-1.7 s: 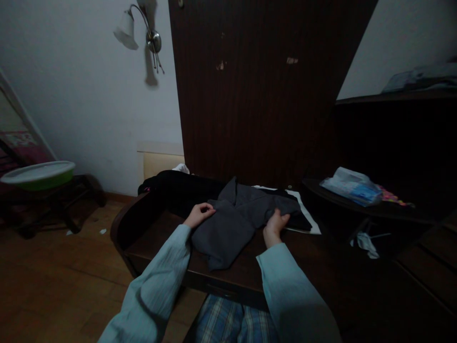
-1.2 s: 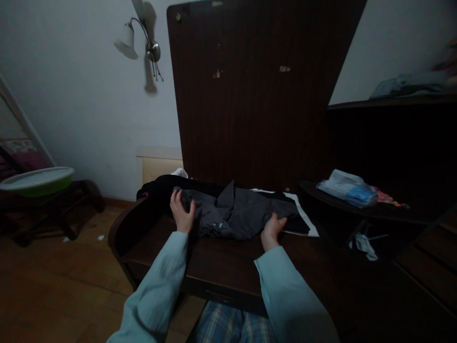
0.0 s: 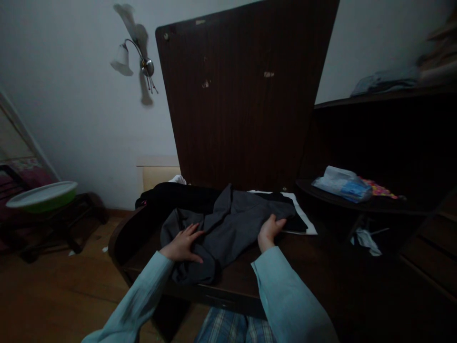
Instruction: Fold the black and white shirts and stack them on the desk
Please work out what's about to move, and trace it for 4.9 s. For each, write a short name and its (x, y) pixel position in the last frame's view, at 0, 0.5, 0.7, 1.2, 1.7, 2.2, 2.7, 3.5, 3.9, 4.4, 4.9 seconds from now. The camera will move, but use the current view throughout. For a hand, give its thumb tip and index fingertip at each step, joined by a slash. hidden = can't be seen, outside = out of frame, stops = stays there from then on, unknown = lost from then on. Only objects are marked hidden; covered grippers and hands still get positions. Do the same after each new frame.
dark gray shirt: (223, 230) (220, 227) (213, 227) (214, 235) (215, 230) (214, 245) (212, 245) (191, 185) (186, 192) stops
black shirt with pale print: (295, 222) (295, 222) (295, 222) (295, 222) (295, 222) (295, 222) (295, 222) (295, 222) (295, 222) (295, 222) (262, 199)
left hand: (199, 263)/(204, 232) (162, 223)/(162, 223) (131, 222)/(130, 220) (185, 259)/(185, 230) (183, 261)/(189, 248) (200, 278)/(208, 262) (199, 278)/(206, 261) (156, 187)/(164, 177) (204, 220)/(203, 202) (213, 217)/(216, 208) (212, 221)/(217, 212)
right hand: (272, 215)/(276, 213) (274, 214)/(278, 212) (273, 214)/(277, 211) (274, 215)/(278, 211) (269, 207)/(276, 206) (222, 213)/(239, 206) (226, 214)/(231, 208) (236, 193)/(237, 192) (253, 205)/(253, 200) (261, 217)/(259, 210) (285, 204)/(277, 208)

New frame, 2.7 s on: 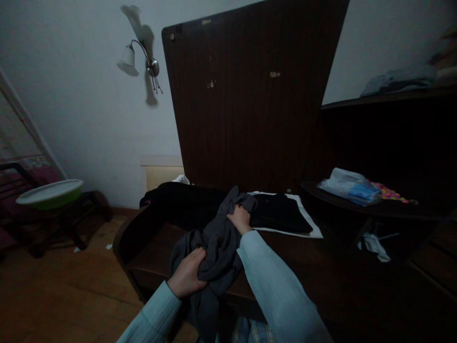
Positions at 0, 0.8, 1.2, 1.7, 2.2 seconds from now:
dark gray shirt: (216, 247) (196, 187) (191, 194) stops
black shirt with pale print: (280, 213) (280, 213) (280, 213) (280, 213) (276, 202)
left hand: (202, 279)/(210, 262) (161, 188)/(168, 178) (207, 221)/(206, 203) (217, 218)/(219, 209) (215, 222)/(220, 213)
right hand: (230, 215)/(234, 210) (240, 194)/(241, 193) (257, 207)/(257, 202) (265, 219)/(262, 212) (290, 207)/(282, 210)

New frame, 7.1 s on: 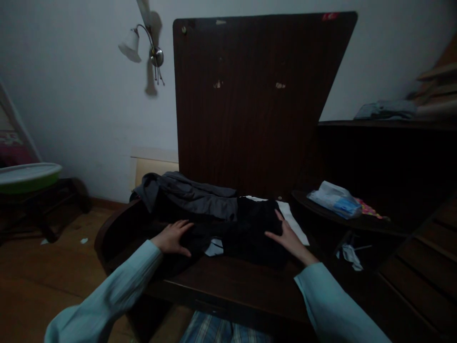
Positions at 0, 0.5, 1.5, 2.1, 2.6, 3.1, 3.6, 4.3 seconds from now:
black shirt with pale print: (232, 239) (231, 245) (195, 183) stops
black shirt with yellow and white print: (264, 210) (264, 210) (264, 210) (267, 212) (259, 226) (249, 243) (236, 251) (236, 248)
left hand: (189, 252)/(193, 226) (179, 249)/(186, 242) (204, 221)/(207, 209) (211, 223)/(213, 214) (226, 223)/(228, 218) (219, 219)/(221, 216) (213, 216)/(215, 218) (211, 211)/(212, 213)
right hand: (269, 233)/(275, 212) (276, 226)/(273, 222) (256, 220)/(257, 222) (276, 212)/(270, 212) unknown

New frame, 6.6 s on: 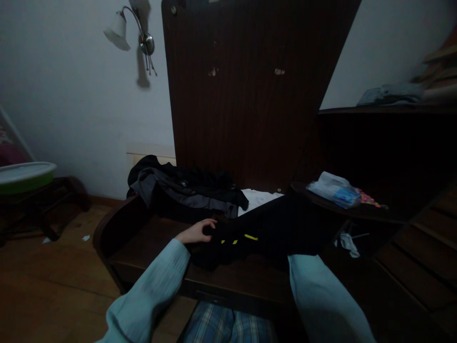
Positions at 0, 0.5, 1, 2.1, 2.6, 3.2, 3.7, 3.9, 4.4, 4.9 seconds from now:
black shirt with yellow and white print: (257, 231) (278, 200) (239, 192) (224, 241) (215, 194) (197, 190) stops
white shirt: (258, 199) (258, 199) (258, 199) (258, 199) (258, 199) (258, 199) (258, 199) (277, 209) (289, 206) (250, 220)
left hand: (212, 241)/(215, 232) (207, 228)/(209, 220) (162, 181)/(167, 177) (171, 243)/(175, 244) (151, 168)/(158, 167) (183, 189)/(183, 180) (229, 220)/(235, 209) (229, 219)/(232, 214) (231, 216)/(232, 215) (223, 205)/(221, 201)

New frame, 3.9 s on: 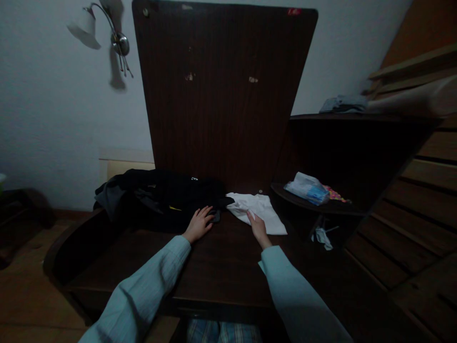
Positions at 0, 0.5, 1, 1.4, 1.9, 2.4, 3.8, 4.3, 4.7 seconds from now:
white shirt: (257, 212) (268, 208) (229, 225) (230, 224) (231, 224) (230, 224) (224, 232) (224, 232) (222, 236)
left hand: (212, 225)/(216, 219) (213, 222)/(216, 220) (205, 211)/(204, 207) (216, 223)/(214, 210) (222, 230)/(225, 222) (217, 223)/(217, 226) (205, 218)/(211, 221) (205, 211)/(213, 213) (219, 227)/(215, 219)
right hand: (248, 212)/(244, 213) (275, 209)/(262, 203) (239, 214)/(229, 228) (234, 220)/(230, 219) (239, 216)/(237, 214) (267, 208)/(260, 208) (256, 217)/(255, 218) (258, 212)/(255, 217) (230, 226)/(232, 226)

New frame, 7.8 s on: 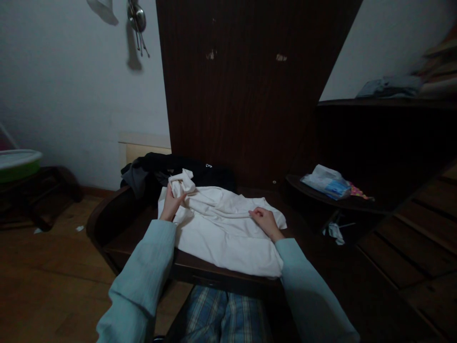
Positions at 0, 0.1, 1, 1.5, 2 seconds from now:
white shirt: (223, 227) (223, 228) (225, 213) (223, 215) (230, 211)
left hand: (187, 193)/(177, 180) (189, 196)/(179, 180) (191, 197)/(189, 202) (175, 189)/(181, 191) (192, 198)/(195, 195)
right hand: (249, 213)/(253, 219) (250, 217)/(254, 221) (288, 203)/(285, 203) (285, 203)/(283, 203) (285, 198)/(284, 198)

